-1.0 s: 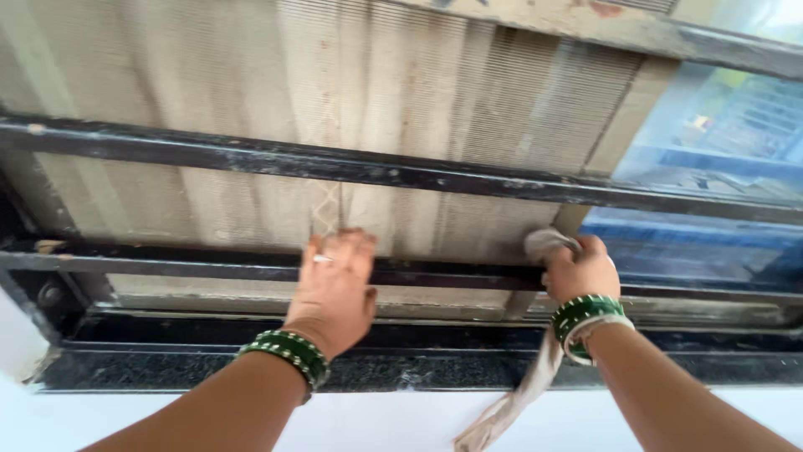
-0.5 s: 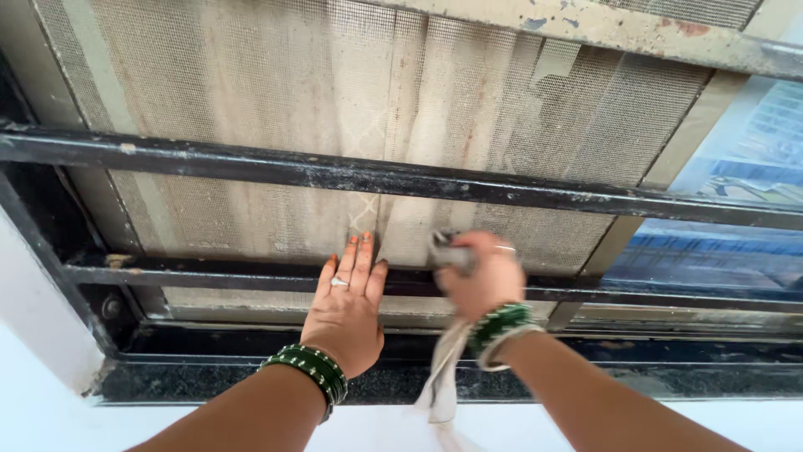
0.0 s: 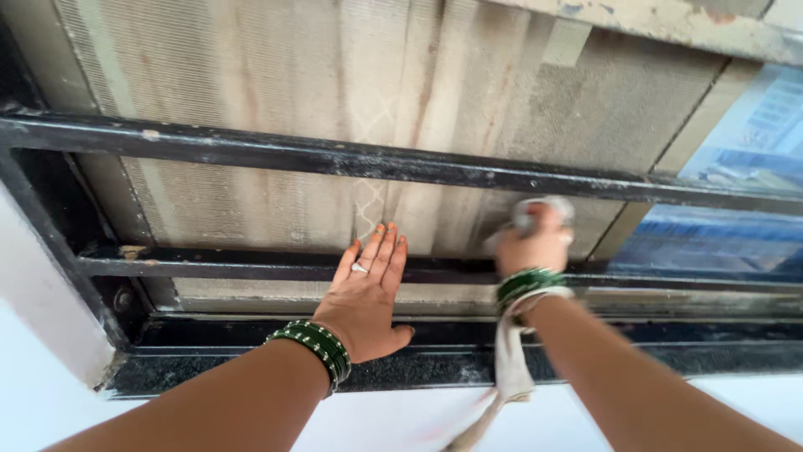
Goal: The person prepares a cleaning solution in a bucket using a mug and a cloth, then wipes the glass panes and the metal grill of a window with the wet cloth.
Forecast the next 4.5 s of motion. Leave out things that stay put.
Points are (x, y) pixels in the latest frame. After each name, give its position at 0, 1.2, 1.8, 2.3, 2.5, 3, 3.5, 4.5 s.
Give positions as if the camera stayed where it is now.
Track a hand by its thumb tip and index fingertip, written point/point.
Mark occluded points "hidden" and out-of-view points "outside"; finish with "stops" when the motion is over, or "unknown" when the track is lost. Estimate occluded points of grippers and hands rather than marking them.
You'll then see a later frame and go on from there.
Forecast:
grey-white cleaning cloth: (532, 217) (441, 202) (199, 221) (472, 227) (426, 218) (209, 222) (459, 220) (85, 206)
left hand: (408, 330)/(399, 238) (246, 300)/(222, 222) (133, 305)/(115, 216) (148, 317)/(147, 235) (157, 321)/(140, 231) (155, 317)/(137, 231) (166, 312)/(142, 231) (53, 318)/(52, 274)
right hand: (513, 234)/(534, 211) (432, 222)/(437, 192) (227, 257)/(210, 228) (473, 246)/(490, 238) (409, 238)/(436, 237) (218, 253)/(217, 229) (450, 244)/(480, 237) (96, 243)/(92, 177)

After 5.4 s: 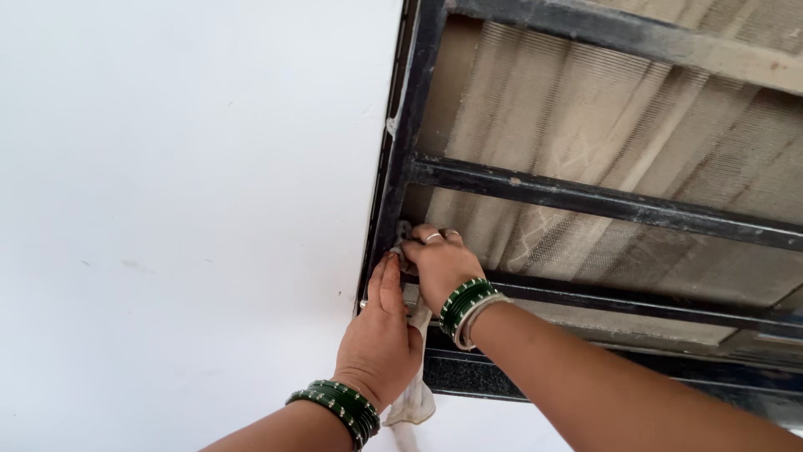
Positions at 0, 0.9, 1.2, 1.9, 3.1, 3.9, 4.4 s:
grey-white cleaning cloth: (401, 246) (378, 239) (374, 267) (381, 236) (418, 151) (420, 144) (563, 167)
left hand: (405, 327)/(384, 248) (382, 356)/(386, 280) (371, 376)/(384, 302) (375, 354)/(372, 278) (438, 264)/(423, 178) (476, 221)/(456, 145) (641, 244)/(644, 177)
right hand: (433, 272)/(406, 245) (397, 281)/(387, 245) (399, 308)/(380, 272) (409, 272)/(386, 238) (437, 193)/(437, 133) (436, 175)/(442, 143) (570, 197)/(572, 171)

